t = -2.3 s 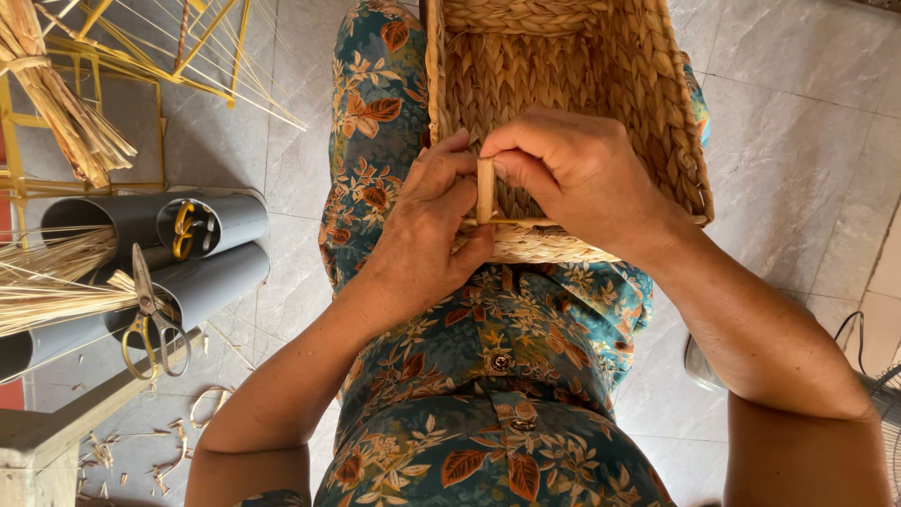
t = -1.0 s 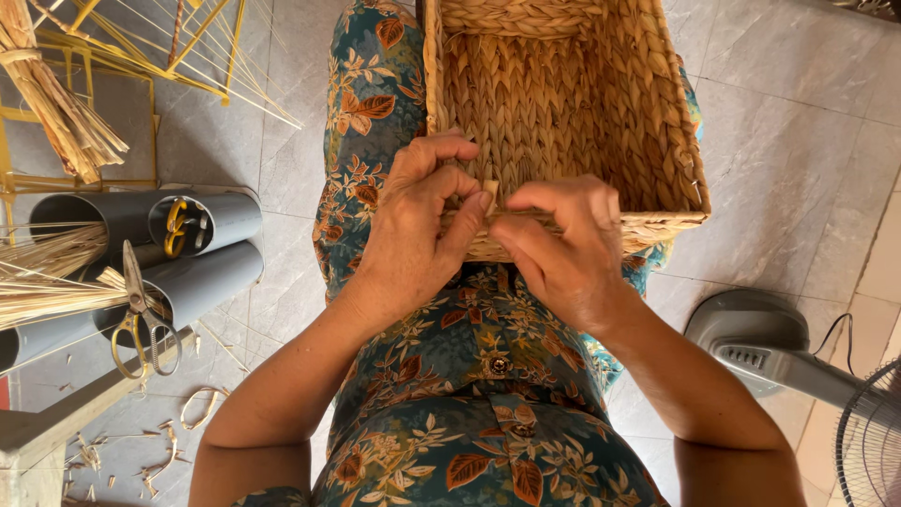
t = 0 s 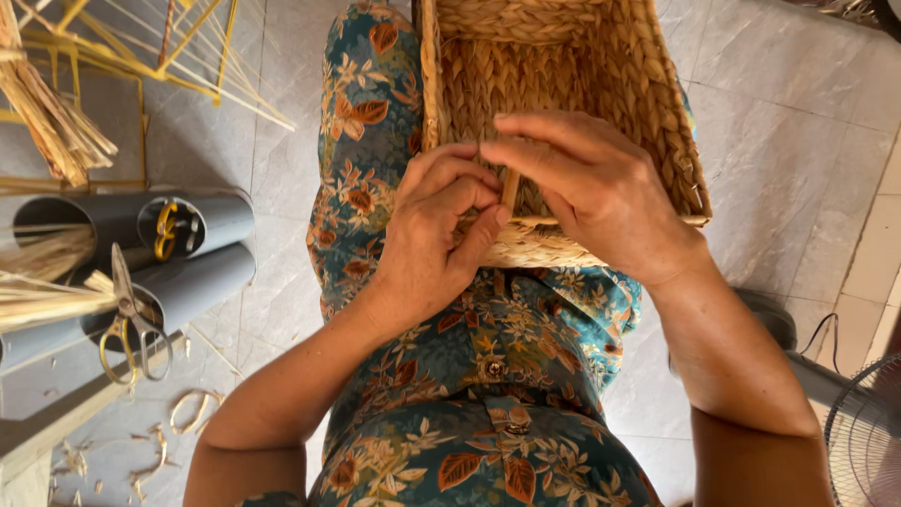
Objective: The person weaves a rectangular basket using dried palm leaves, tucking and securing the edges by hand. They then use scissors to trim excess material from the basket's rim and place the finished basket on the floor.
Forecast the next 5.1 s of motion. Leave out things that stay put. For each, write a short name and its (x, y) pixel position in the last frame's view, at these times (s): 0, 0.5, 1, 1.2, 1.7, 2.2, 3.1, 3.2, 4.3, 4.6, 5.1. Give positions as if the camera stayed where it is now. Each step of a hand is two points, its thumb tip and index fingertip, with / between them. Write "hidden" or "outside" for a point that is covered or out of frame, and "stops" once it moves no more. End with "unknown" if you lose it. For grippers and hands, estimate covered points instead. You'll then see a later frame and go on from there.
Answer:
short dried palm leaf strip: (510, 190) (510, 199) (507, 204) (504, 204) (510, 206) (515, 210) (540, 239) (545, 224) (515, 206) (508, 207) (512, 214)
left hand: (504, 211)/(494, 203) (492, 228)/(490, 209) (492, 231)/(486, 205) (495, 229)/(482, 201) (500, 230)/(484, 204) (510, 234)/(497, 208) (505, 233)/(515, 221) (502, 224)/(511, 217) (495, 231)/(495, 213) (500, 226)/(487, 198) (509, 234)/(495, 192)
right hand: (519, 162)/(492, 140) (532, 187)/(495, 161) (516, 192)/(500, 181) (508, 192)/(499, 182) (518, 197)/(514, 186) (524, 207)/(517, 206) (562, 241)/(580, 243) (570, 218)/(586, 222) (524, 195)/(510, 187) (506, 203)/(515, 196) (513, 207)/(512, 200)

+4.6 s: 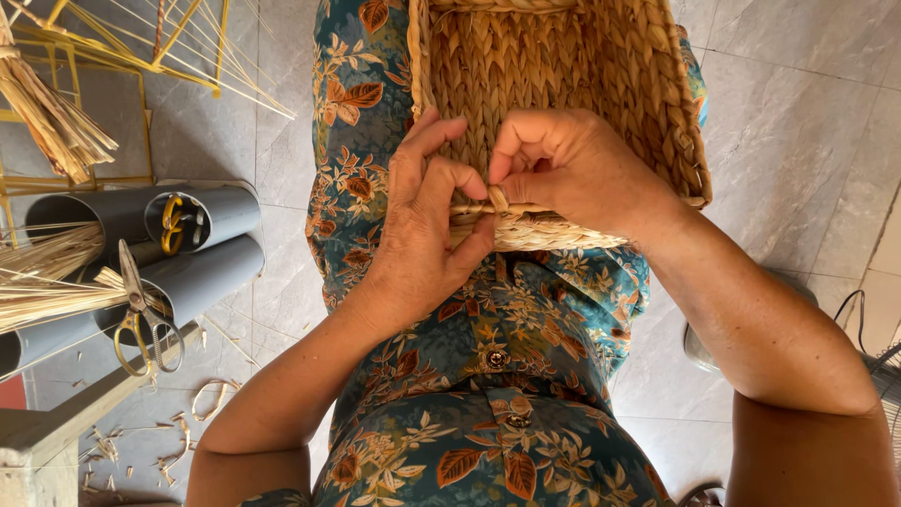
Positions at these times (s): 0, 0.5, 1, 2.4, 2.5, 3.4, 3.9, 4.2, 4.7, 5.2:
short dried palm leaf strip: (498, 197) (502, 204) (508, 211) (532, 221) (534, 224) (513, 231) (521, 219) stops
left hand: (490, 217)/(473, 189) (498, 225)/(481, 183) (502, 202)/(483, 191) (518, 219)/(502, 204) (524, 217)/(503, 205) (488, 229)/(479, 199) (470, 233)/(478, 190) (472, 238)/(475, 198) (472, 234)/(481, 197) (431, 209)/(436, 170)
right hand: (496, 193)/(504, 185) (503, 197)/(502, 190) (500, 246)/(517, 219) (538, 223)/(554, 218) (540, 225)/(551, 218) (503, 259)/(521, 227) (535, 223)/(545, 215) (536, 239)/(553, 220) (522, 217)/(537, 217) (601, 208)/(606, 197)

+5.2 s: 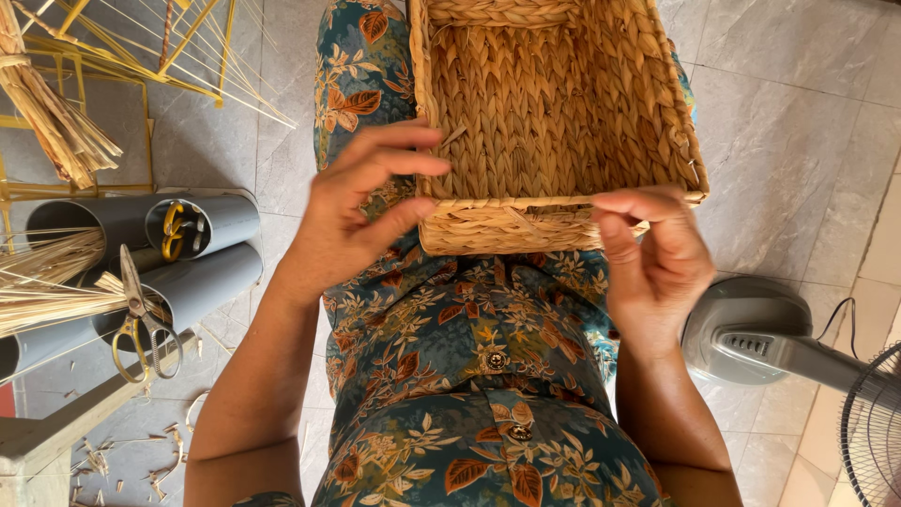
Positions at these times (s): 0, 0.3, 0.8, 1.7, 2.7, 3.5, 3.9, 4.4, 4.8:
woven rectangular basket: (552, 106) (548, 107) (544, 109) (539, 111) (534, 113) (528, 119) stops
short dried palm leaf strip: (522, 221) (522, 221) (514, 225) (508, 223) (488, 227) hidden hidden hidden hidden
left hand: (435, 209)/(441, 171) (421, 213)/(415, 191) (468, 232)/(463, 194) (477, 223)/(473, 198) (488, 241)/(472, 210) (469, 234)/(477, 212) (469, 197)/(480, 208) (483, 208)/(493, 201) (486, 210)/(491, 205)
right hand: (600, 210)/(606, 200) (572, 231)/(580, 221) (522, 230)/(528, 217) (519, 231)/(523, 226) (497, 233)/(498, 221) (515, 231)/(516, 216) (499, 222)/(506, 229) (497, 216)/(501, 218) (501, 225)/(496, 226)

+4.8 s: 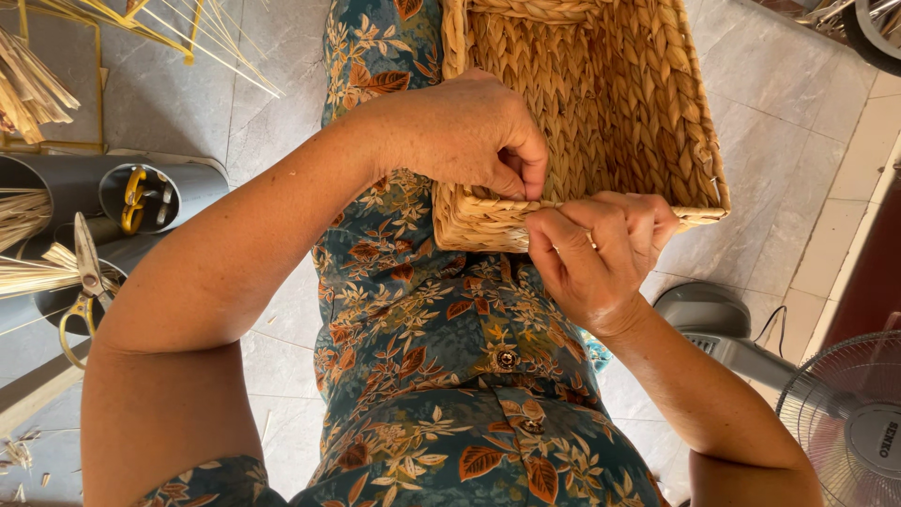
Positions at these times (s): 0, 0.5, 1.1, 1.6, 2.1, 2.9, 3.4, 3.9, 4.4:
woven rectangular basket: (577, 107) (579, 108) (582, 109) (582, 108) (582, 106) (588, 110) (592, 111) (609, 116) (606, 117)
left hand: (523, 203)/(527, 198) (520, 200)/(527, 196) (517, 202)/(528, 193) (519, 196)/(526, 185) (519, 198)/(525, 189) (500, 198)/(501, 188) (499, 203)/(498, 198) (506, 205)/(520, 177) (522, 229)/(512, 200)
right hand: (536, 220)/(537, 220) (531, 231)/(531, 217) (533, 216)/(544, 200) (533, 213)/(535, 184) (530, 214)/(539, 186) (542, 224)/(545, 191) (546, 224)/(544, 196) (550, 236)/(555, 190) (536, 224)/(551, 199)

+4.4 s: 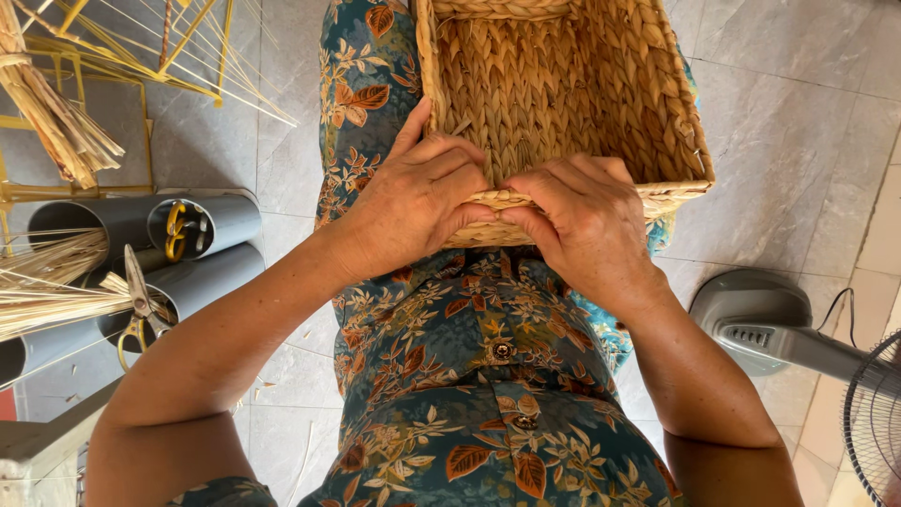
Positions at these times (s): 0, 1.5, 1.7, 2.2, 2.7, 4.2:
woven rectangular basket: (558, 101) (531, 96) (543, 60) (539, 80) (540, 70) (546, 97)
left hand: (492, 220)/(479, 192) (642, 53)/(565, 38) (641, 37)/(550, 39) (602, 144)/(573, 95) (565, 116)/(525, 71) (421, 31)/(437, 20)
right hand: (503, 214)/(513, 187) (809, 74)/(732, 139) (820, 87)/(750, 71) (645, 127)/(675, 96) (639, 113)/(665, 111) (712, 115)/(695, 85)

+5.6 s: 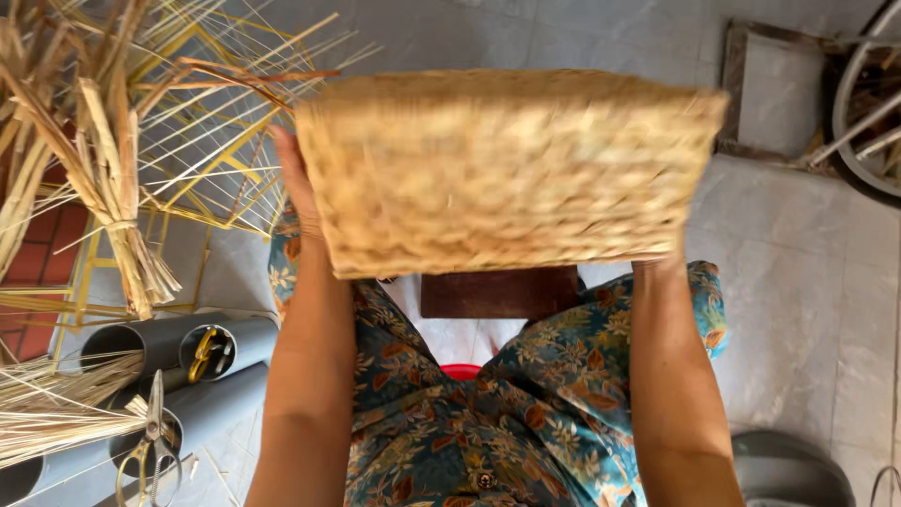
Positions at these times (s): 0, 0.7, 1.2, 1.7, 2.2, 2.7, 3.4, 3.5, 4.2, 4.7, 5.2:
woven rectangular basket: (504, 169) (478, 161) (511, 152) (517, 176) (521, 193) (536, 243) (551, 252) (549, 248) (528, 236) (536, 259) (503, 260)
large metal scissors with yellowish handles: (153, 434) (153, 434) (153, 434) (153, 434) (153, 434) (153, 434) (153, 434) (153, 434) (153, 434) (161, 413) (171, 402)
left hand: (266, 125)/(329, 97) (268, 139)/(321, 114) (325, 133)/(372, 130) (337, 134)/(374, 145) (419, 209)/(420, 167) (403, 271)/(400, 272) (393, 288)/(386, 260) (388, 293)/(375, 260) (160, 364)/(157, 356) (167, 380)/(156, 377) (156, 387)/(156, 389)
right hand: (676, 173)/(646, 137) (687, 143)/(621, 101) (674, 148)/(635, 127) (715, 197)/(668, 162) (631, 222)/(633, 192) (673, 297)/(703, 264) (657, 317)/(667, 291) (653, 319)/(663, 294) (644, 315)/(652, 295) (648, 311)/(658, 296) (648, 303)/(655, 286)

